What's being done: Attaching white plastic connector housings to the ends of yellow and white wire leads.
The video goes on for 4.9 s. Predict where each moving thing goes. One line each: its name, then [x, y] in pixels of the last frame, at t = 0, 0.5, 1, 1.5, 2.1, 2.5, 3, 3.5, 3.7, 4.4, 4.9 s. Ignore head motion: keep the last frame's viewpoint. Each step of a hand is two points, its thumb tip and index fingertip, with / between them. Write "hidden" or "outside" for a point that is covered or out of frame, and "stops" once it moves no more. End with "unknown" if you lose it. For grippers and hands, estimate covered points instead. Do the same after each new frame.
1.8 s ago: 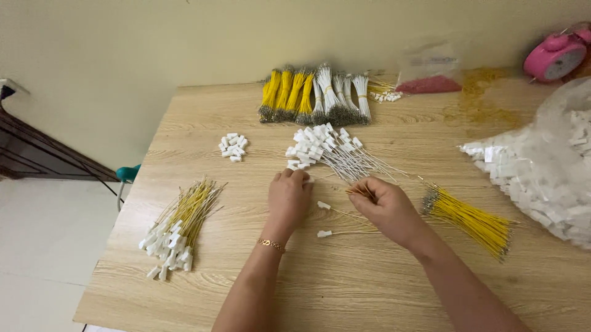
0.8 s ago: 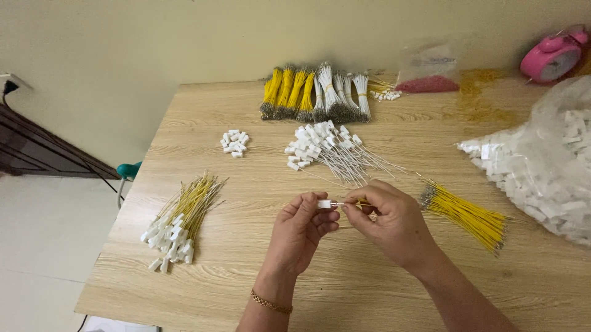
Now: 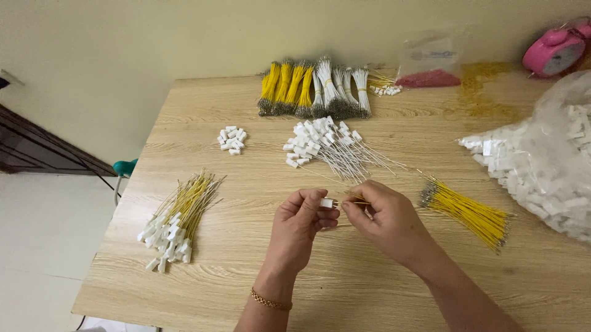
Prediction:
small bunch of yellow wires: [358, 201] [350, 200] [339, 201] [352, 191] [358, 197] [367, 195] [363, 202] [358, 200] [354, 204] [351, 191] [361, 193]
white connector with wire lead: [327, 203] [330, 203] [325, 217] stops
white connector with wire lead: hidden hidden [294, 160] [308, 173] [331, 196] [328, 198] [330, 203] [331, 205] [331, 207] [327, 210] [327, 210]
left hand: [314, 193]/[326, 195] [320, 195]/[328, 197] [292, 163]/[293, 157] [299, 178]/[299, 172] [330, 200]/[333, 199] [319, 197]/[326, 191] [318, 197]/[329, 197] [317, 196]/[328, 197] [320, 199]/[330, 200] [310, 169]/[311, 161] [313, 183]/[312, 176]

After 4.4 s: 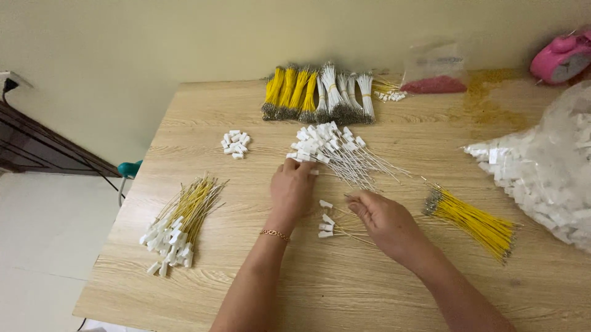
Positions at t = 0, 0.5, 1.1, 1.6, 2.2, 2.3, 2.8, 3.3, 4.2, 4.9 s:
small bunch of yellow wires: [355, 198] [365, 201] [376, 210] [372, 214] [364, 211] [363, 212] [360, 214] [370, 210] [380, 209] [378, 225]
white connector with wire lead: [313, 172] [314, 184] [338, 210] [340, 214] [343, 215] [344, 215] [346, 222] stops
white connector with wire lead: hidden hidden hidden hidden hidden hidden [324, 165] [324, 161] [337, 194] [339, 213]
left hand: [312, 173]/[313, 166] [315, 189]/[314, 181] [332, 213]/[336, 206] [329, 213]/[335, 207] [331, 212]/[338, 208] [333, 211]/[340, 208] [323, 171]/[324, 161] [327, 168]/[325, 166] [333, 196]/[336, 189] [330, 214]/[335, 207]
right hand: [351, 206]/[350, 202] [353, 208]/[351, 200] [358, 217]/[359, 209] [359, 220]/[362, 216] [357, 219]/[358, 214] [356, 217]/[358, 216] [362, 216]/[359, 211] [357, 212]/[361, 212] [369, 214]/[368, 207] [366, 228]/[369, 220]

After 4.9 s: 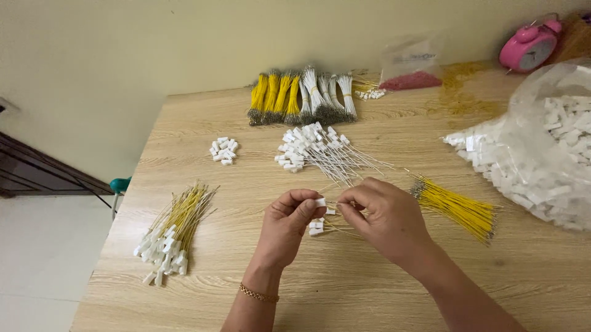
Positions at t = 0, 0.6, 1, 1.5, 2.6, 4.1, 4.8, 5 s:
small bunch of yellow wires: hidden hidden hidden [428, 185] [391, 188] [356, 198] [363, 193] [356, 196]
white connector with wire lead: [319, 202] [327, 209] [333, 213] [327, 210] [327, 210] hidden hidden hidden
white connector with wire lead: hidden [292, 198] [292, 198] [290, 194] [269, 171] [332, 202] [323, 198] [321, 198]
left hand: [311, 202]/[315, 196] [319, 208]/[323, 204] [326, 213]/[328, 211] [284, 205]/[284, 188] [267, 175]/[265, 167] [330, 201]/[334, 201] [317, 197]/[321, 189] [311, 195]/[319, 190]
right hand: [341, 208]/[342, 202] [341, 211]/[345, 209] [341, 215]/[345, 211] [426, 185]/[437, 184] [390, 191]/[387, 190] [345, 206]/[345, 203] [347, 201]/[346, 196] [344, 205]/[344, 195]

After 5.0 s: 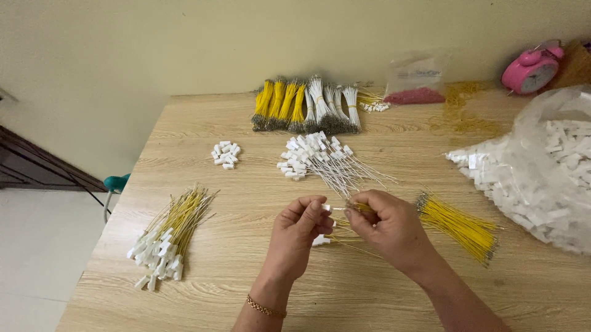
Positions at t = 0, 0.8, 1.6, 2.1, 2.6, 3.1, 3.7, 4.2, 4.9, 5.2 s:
small bunch of yellow wires: [362, 207] [355, 213] [342, 220] [353, 198] [358, 210] [359, 217] [364, 211] [360, 211] [357, 217] [353, 218]
white connector with wire lead: [326, 207] [329, 217] [324, 225] [327, 224] [327, 224] hidden hidden hidden hidden hidden
white connector with wire lead: hidden hidden hidden [290, 173] [318, 214] [336, 217] [326, 212] [328, 214] [331, 218] [336, 221]
left hand: [316, 204]/[324, 200] [317, 206]/[326, 212] [303, 193]/[302, 192] [287, 178]/[287, 171] [315, 207]/[317, 200] [329, 213]/[333, 214] [322, 214]/[326, 204] [317, 214]/[325, 206] [323, 217]/[328, 207] [328, 220]/[334, 213]
right hand: [349, 216]/[349, 205] [344, 223]/[343, 217] [342, 227]/[338, 221] [346, 207]/[347, 206] [342, 215]/[340, 213] [346, 221]/[348, 216] [351, 221]/[350, 215] [350, 221]/[352, 215] [346, 223]/[351, 219] [345, 224]/[347, 215]

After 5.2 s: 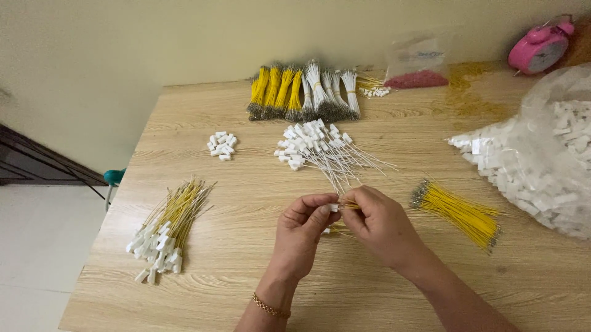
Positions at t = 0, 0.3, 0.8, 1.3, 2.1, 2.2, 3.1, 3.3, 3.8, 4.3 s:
small bunch of yellow wires: [350, 205] [348, 206] [354, 193] [354, 206] [360, 206] [360, 206] [350, 208] [350, 209] [351, 200] [355, 193]
white connector with wire lead: hidden [298, 163] [299, 167] [334, 205] [333, 207] [333, 208] [336, 211] [336, 214] hidden hidden
left hand: [326, 207]/[331, 200] [294, 173]/[296, 163] [297, 171]/[295, 166] [332, 208]/[333, 205] [320, 204]/[327, 200] [320, 203]/[327, 199] [330, 209]/[335, 206] [329, 210]/[334, 206] [273, 161]/[276, 150] [283, 167]/[284, 161]
right hand: [343, 210]/[345, 202] [343, 211]/[345, 210] [348, 199]/[350, 197] [345, 211]/[344, 206] [349, 209]/[349, 206] [349, 210]/[349, 206] [343, 212]/[346, 210] [343, 215]/[348, 218] [349, 207]/[341, 196] [345, 201]/[341, 196]

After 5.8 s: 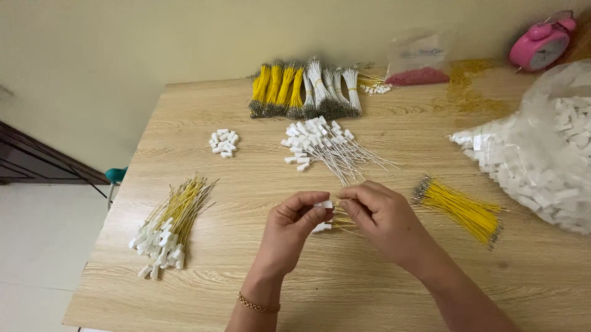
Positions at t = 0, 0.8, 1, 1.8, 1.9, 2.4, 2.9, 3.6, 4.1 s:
small bunch of yellow wires: [347, 199] [345, 193] [348, 194] [355, 187] [358, 186] [355, 199] [348, 201] [351, 209] hidden
white connector with wire lead: hidden hidden [295, 164] [306, 150] [299, 153] [327, 196] [331, 200] [338, 210] [340, 212]
left hand: [322, 210]/[327, 198] [310, 184]/[313, 171] [299, 168]/[295, 157] [304, 156]/[302, 149] [300, 158]/[298, 153] [316, 192]/[325, 188] [322, 198]/[329, 192] [330, 208]/[337, 203] [334, 217]/[338, 211]
right hand: [341, 207]/[339, 198] [343, 202]/[346, 202] [345, 202]/[346, 200] [348, 193]/[345, 187] [350, 194]/[349, 189] [344, 200]/[347, 195] [343, 206]/[343, 200] [349, 212]/[353, 209] [395, 189]/[399, 190]

